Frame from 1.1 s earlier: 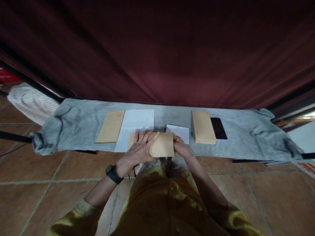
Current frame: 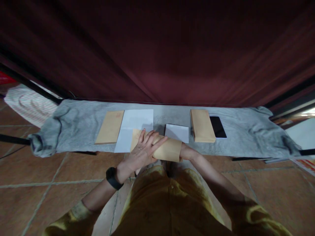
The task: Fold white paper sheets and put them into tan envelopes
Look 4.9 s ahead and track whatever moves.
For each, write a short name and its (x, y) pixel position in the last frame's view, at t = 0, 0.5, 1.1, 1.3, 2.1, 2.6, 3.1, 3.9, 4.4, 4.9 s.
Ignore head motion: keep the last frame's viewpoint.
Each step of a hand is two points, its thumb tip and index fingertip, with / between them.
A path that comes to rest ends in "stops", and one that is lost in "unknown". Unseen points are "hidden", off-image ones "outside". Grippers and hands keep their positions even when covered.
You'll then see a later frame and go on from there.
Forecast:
tan envelope: (157, 146) (151, 144) (140, 136) (140, 137) (140, 137) (139, 137) (141, 136) (143, 136) stops
left hand: (155, 155)/(166, 137) (151, 152)/(158, 133) (141, 147)/(144, 126) (140, 148)/(143, 127) (140, 148)/(143, 128) (140, 148)/(144, 128) (142, 147)/(146, 126) (144, 149)/(147, 127) stops

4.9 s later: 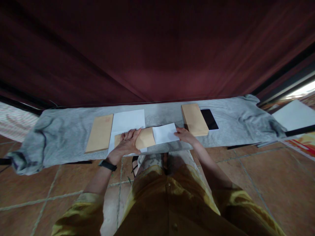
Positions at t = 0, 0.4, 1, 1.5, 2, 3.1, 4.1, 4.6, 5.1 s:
tan envelope: (136, 140) (136, 140) (141, 139) (145, 139) (146, 139) (146, 139) (152, 132) (162, 123) (161, 126)
left hand: (138, 152)/(140, 130) (139, 152)/(141, 129) (143, 152)/(146, 129) (146, 152)/(149, 129) (147, 152)/(151, 129) (147, 152)/(150, 130) (149, 144)/(157, 125) (157, 145)/(163, 130) (161, 143)/(162, 134)
right hand: (175, 134)/(176, 137) (170, 137)/(173, 139) (167, 137)/(166, 140) (163, 139)/(162, 143) (164, 141)/(162, 145) (163, 141)/(162, 145) (168, 138)/(166, 138) (171, 135)/(171, 134) (169, 141)/(168, 141)

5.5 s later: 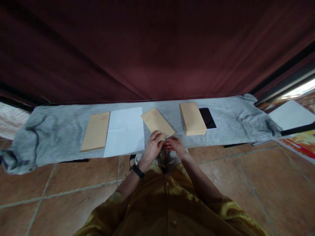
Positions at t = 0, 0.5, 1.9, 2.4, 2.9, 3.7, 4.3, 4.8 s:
left hand: (161, 142)/(163, 135) (157, 141)/(163, 137) (160, 143)/(165, 137) (164, 142)/(165, 132) (162, 148)/(160, 137) (161, 143)/(163, 138) (159, 145)/(163, 140) (159, 143)/(162, 140)
right hand: (166, 138)/(165, 142) (175, 137)/(171, 134) (175, 134)/(174, 130) (166, 140)/(164, 132) (170, 144)/(168, 134) (171, 141)/(170, 135) (169, 144)/(165, 138) (171, 141)/(168, 138)

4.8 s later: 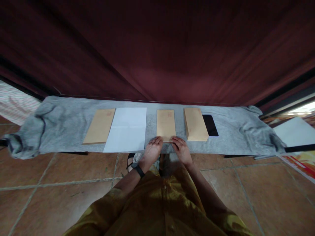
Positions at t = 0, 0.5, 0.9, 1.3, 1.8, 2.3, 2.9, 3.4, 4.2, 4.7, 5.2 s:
left hand: (159, 145)/(163, 142) (161, 142)/(162, 142) (161, 141)/(162, 141) (160, 141)/(162, 139) (167, 151)/(171, 144) (170, 154)/(171, 144) (168, 155)/(170, 145) (166, 153)/(166, 143) (158, 144)/(164, 140) (160, 143)/(164, 139) (162, 147)/(165, 139)
right hand: (172, 144)/(170, 140) (173, 141)/(171, 141) (173, 140)/(172, 141) (174, 140)/(172, 140) (174, 139)/(172, 140) (174, 140)/(172, 139) (170, 150)/(168, 141) (169, 150)/(167, 142) (172, 142)/(167, 138) (169, 144)/(165, 138) (166, 146)/(163, 138)

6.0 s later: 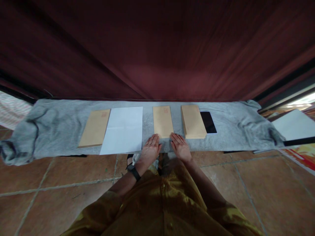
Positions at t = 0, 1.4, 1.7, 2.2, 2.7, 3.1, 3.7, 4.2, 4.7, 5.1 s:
left hand: (160, 146)/(160, 137) (166, 147)/(165, 138) (164, 147)/(162, 138) (162, 148)/(159, 137) (159, 148)/(159, 138) (160, 148)/(159, 138) (163, 147)/(160, 137) (168, 147)/(168, 138) (162, 147)/(162, 137) (162, 147)/(160, 137)
right hand: (172, 143)/(169, 136) (168, 145)/(165, 138) (169, 144)/(167, 137) (173, 143)/(171, 136) (162, 146)/(161, 138) (163, 145)/(161, 138) (170, 144)/(169, 136) (171, 144)/(169, 136) (171, 144)/(170, 136) (172, 144)/(172, 137)

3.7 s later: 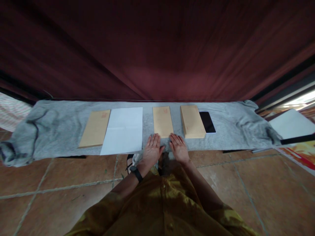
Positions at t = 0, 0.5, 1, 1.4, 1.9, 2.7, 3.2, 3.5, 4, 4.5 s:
left hand: (163, 147)/(160, 137) (168, 146)/(169, 137) (162, 147)/(162, 137) (162, 147)/(160, 137) (160, 147)/(160, 137) (161, 147)/(156, 138) (157, 143)/(155, 137) (164, 146)/(164, 137) (166, 148)/(167, 138) (166, 148)/(167, 140)
right hand: (171, 144)/(169, 136) (171, 143)/(169, 136) (172, 143)/(170, 136) (173, 144)/(172, 136) (163, 145)/(161, 138) (169, 144)/(168, 136) (169, 144)/(169, 136) (169, 144)/(169, 137) (169, 145)/(169, 137) (167, 144)/(166, 137)

